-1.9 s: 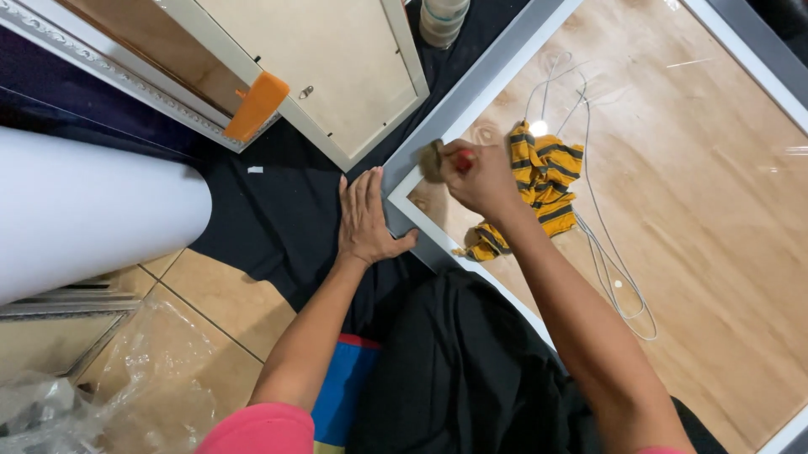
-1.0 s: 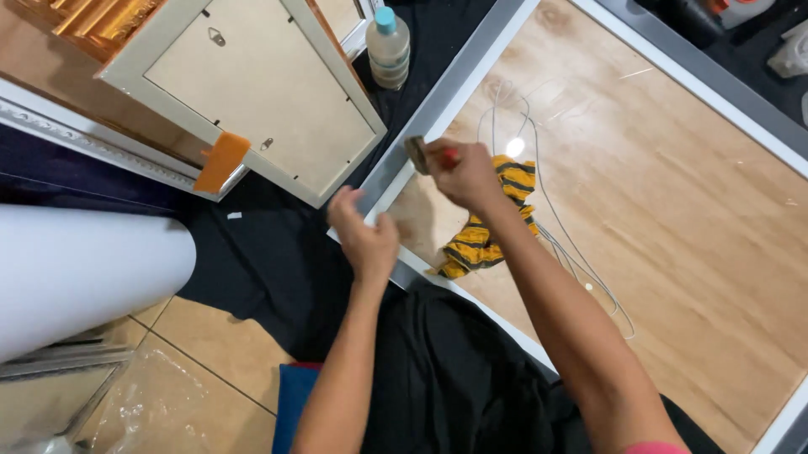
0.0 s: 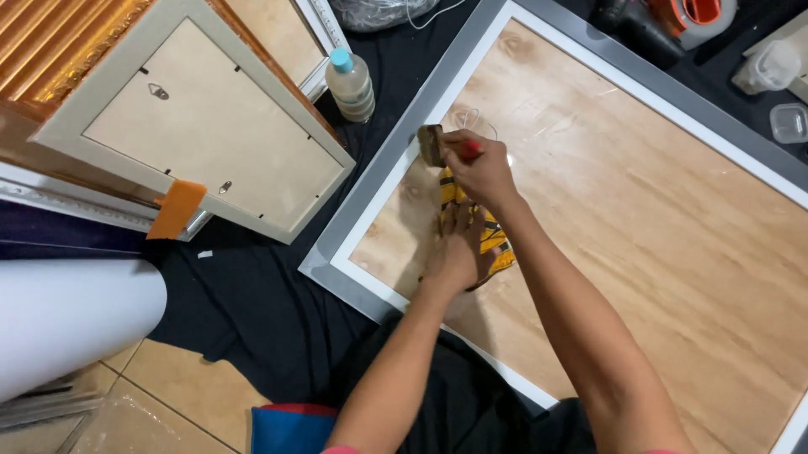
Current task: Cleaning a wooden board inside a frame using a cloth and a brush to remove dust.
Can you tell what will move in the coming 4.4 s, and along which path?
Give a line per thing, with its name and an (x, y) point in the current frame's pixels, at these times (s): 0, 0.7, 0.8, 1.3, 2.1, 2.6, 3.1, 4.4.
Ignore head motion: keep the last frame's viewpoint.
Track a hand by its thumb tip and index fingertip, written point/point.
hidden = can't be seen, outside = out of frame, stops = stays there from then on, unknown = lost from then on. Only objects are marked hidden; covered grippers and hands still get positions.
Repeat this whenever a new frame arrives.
paintbrush with red-tipped handle: (449, 146) (429, 167) (467, 117) (472, 94) (485, 60) outside outside outside
yellow cloth with black stripes: (473, 230) (466, 245) (466, 245) (466, 245) (466, 245) (466, 245) (466, 245) (492, 244)
left hand: (499, 252)/(481, 210) (393, 251)/(375, 220) (396, 214)/(390, 187) (442, 109)/(408, 91) (423, 162)/(403, 99) (422, 162)/(403, 101) (419, 163)/(399, 100) (525, 271)/(525, 250)
right hand: (445, 153)/(440, 141) (430, 173)/(424, 170) (461, 124)/(458, 114) (470, 99)/(465, 87) (487, 46)/(488, 39) (516, 8)/outside outside outside

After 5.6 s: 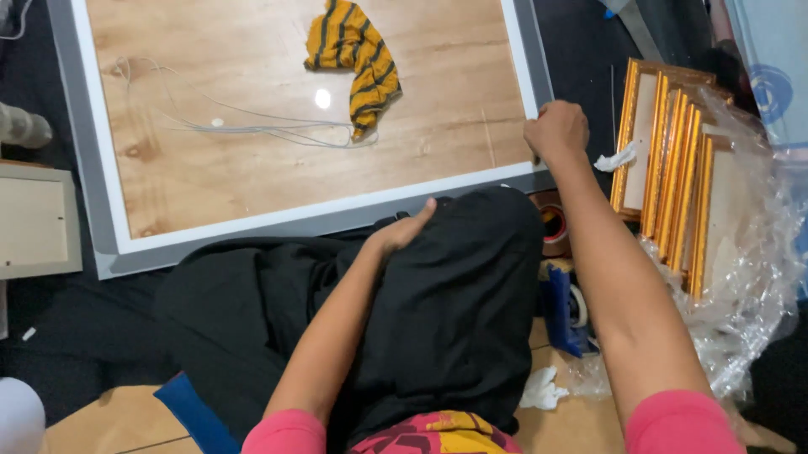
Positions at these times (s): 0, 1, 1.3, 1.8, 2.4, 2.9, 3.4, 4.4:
paintbrush with red-tipped handle: (539, 132) (525, 160) (540, 168) (405, 111) (404, 147) (391, 176) (366, 193) (308, 192)
left hand: (435, 195)/(429, 219) (551, 173)/(554, 148) (534, 172)/(547, 166) (412, 125)/(405, 128) (401, 185)/(389, 178) (406, 249)/(403, 243) (312, 219)/(302, 210) (100, 261)/(74, 260)
right hand: (543, 122)/(542, 129) (468, 49)/(470, 48) (475, 40)/(471, 43) (395, 97)/(404, 94) (396, 146)/(413, 148) (390, 170)/(398, 175) (363, 186)/(368, 182) (297, 191)/(302, 187)

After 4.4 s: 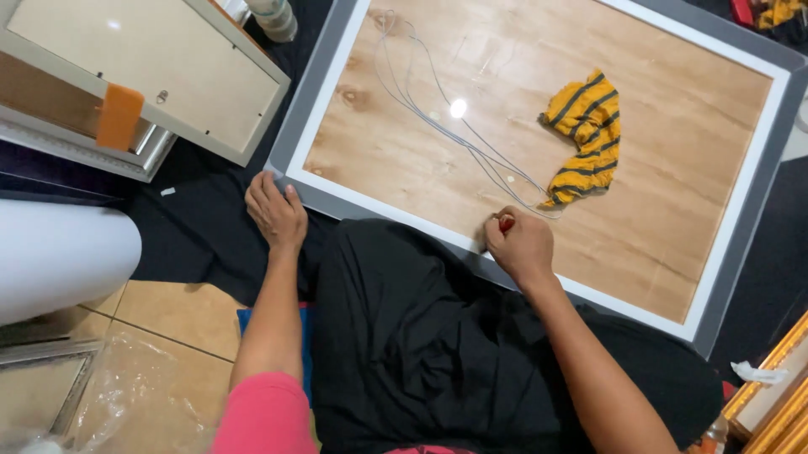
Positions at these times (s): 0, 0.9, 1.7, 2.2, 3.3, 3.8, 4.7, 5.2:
paintbrush with red-tipped handle: (496, 230) (353, 172) (280, 147) (281, 155) (302, 124) (307, 121) outside (330, 106)
left hand: (289, 184)/(270, 172) (282, 183)/(256, 170) (278, 185)/(251, 171) (277, 183)/(251, 169) (277, 186)/(251, 170) (274, 185)/(247, 170) (450, 126)/(416, 70) (474, 141)/(455, 111)
right hand: (489, 224)/(491, 222) (344, 164)/(349, 166) (281, 152)/(276, 148) (281, 151)/(279, 150) (311, 122)/(305, 116) (309, 109)/(307, 110) outside (342, 104)/(335, 101)

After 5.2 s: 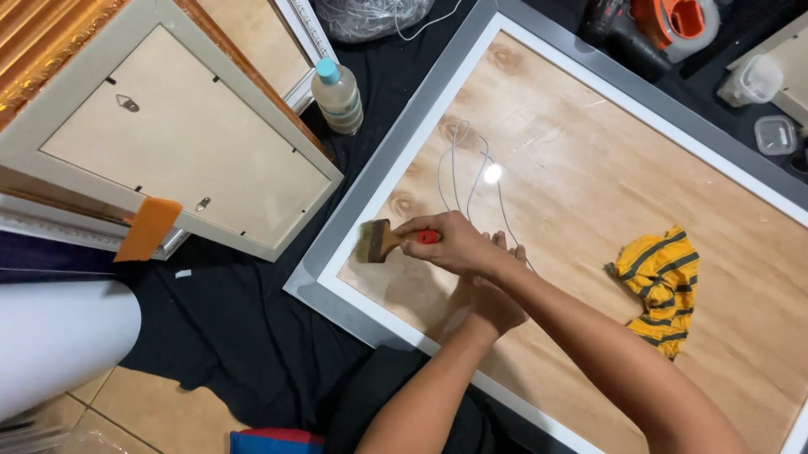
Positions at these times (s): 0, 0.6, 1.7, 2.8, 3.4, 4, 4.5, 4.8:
paintbrush with red-tipped handle: (395, 238) (450, 138) (508, 3) outside (533, 22) (543, 12) (602, 70) (631, 101)
left hand: (540, 298)/(520, 252) (541, 293)/(518, 243) (526, 226)/(483, 193) (531, 228)/(491, 196) (530, 235)/(495, 201) (534, 242)/(501, 203) (534, 243)/(506, 205) (536, 243)/(510, 205)
right hand: (409, 242)/(401, 231) (463, 132)/(457, 129) (518, 9)/(516, 5) outside (541, 14)/(542, 22) (534, 11)/(538, 13) (629, 61)/(626, 67) (646, 95)/(648, 102)

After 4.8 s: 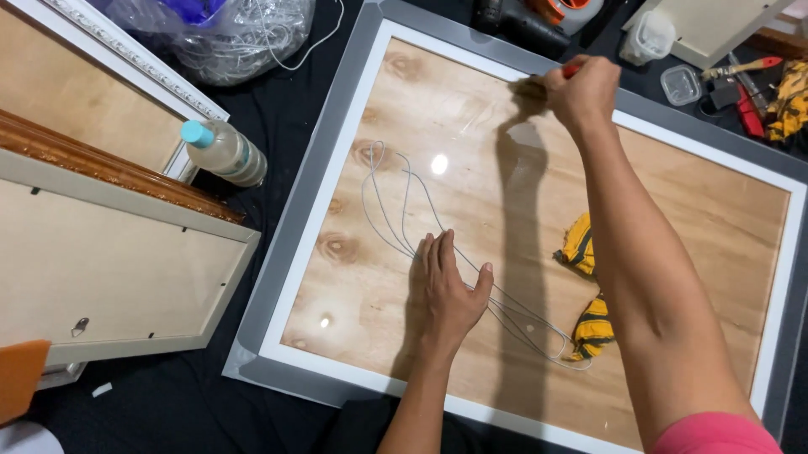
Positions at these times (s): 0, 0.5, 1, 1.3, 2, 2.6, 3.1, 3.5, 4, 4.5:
paintbrush with red-tipped handle: (549, 81) (599, 110) (618, 350) (576, 297) (553, 75) (646, 122) (778, 161) outside (709, 293) (798, 365)
left hand: (485, 266)/(449, 233) (492, 274)/(458, 233) (567, 352)/(584, 320) (569, 297)/(576, 287) (542, 91)/(542, 80) (655, 124)/(650, 110) (784, 171)/(763, 162) outside (728, 309)/(706, 312) (733, 311)/(691, 263)
right hand: (562, 73)/(567, 78) (595, 107)/(601, 106) (616, 368)/(615, 352) (590, 381)/(631, 319) (568, 351)/(594, 308) (567, 352)/(587, 308) (571, 336)/(596, 304) (560, 335)/(589, 301) (676, 327)/(726, 302) (788, 341)/outside

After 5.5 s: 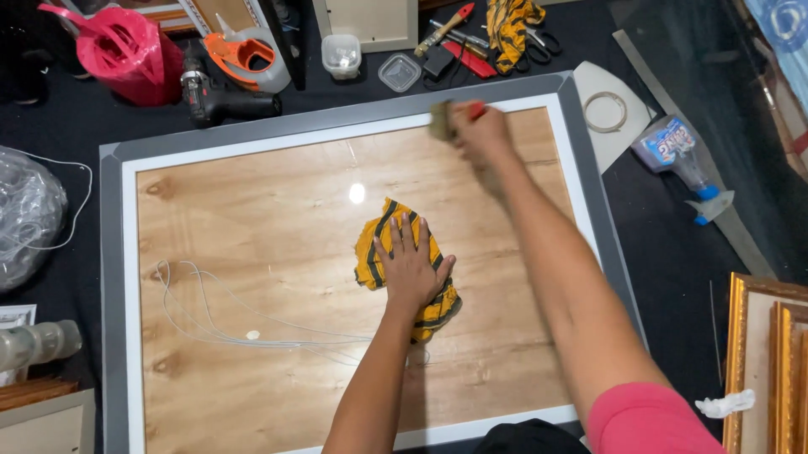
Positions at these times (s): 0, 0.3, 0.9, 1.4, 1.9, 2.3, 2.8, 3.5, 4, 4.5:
paintbrush with red-tipped handle: (457, 116) (518, 109) (581, 149) (593, 204) (565, 162) (583, 132) (629, 359) (651, 415) (527, 410) (451, 436)
left hand: (452, 254)/(421, 220) (453, 256)/(419, 218) (453, 259)/(421, 221) (455, 261)/(423, 224) (454, 261)/(420, 223) (453, 263)/(420, 226) (427, 275)/(407, 246) (314, 434)/(287, 408) (310, 431)/(283, 405) (317, 437)/(299, 410)
right hand: (458, 114)/(459, 113) (528, 100)/(522, 93) (579, 143)/(580, 142) (587, 199)/(604, 195) (570, 147)/(579, 133) (585, 130)/(580, 122) (628, 362)/(618, 351) (647, 422)/(637, 409) (529, 413)/(538, 422) (444, 444)/(452, 448)

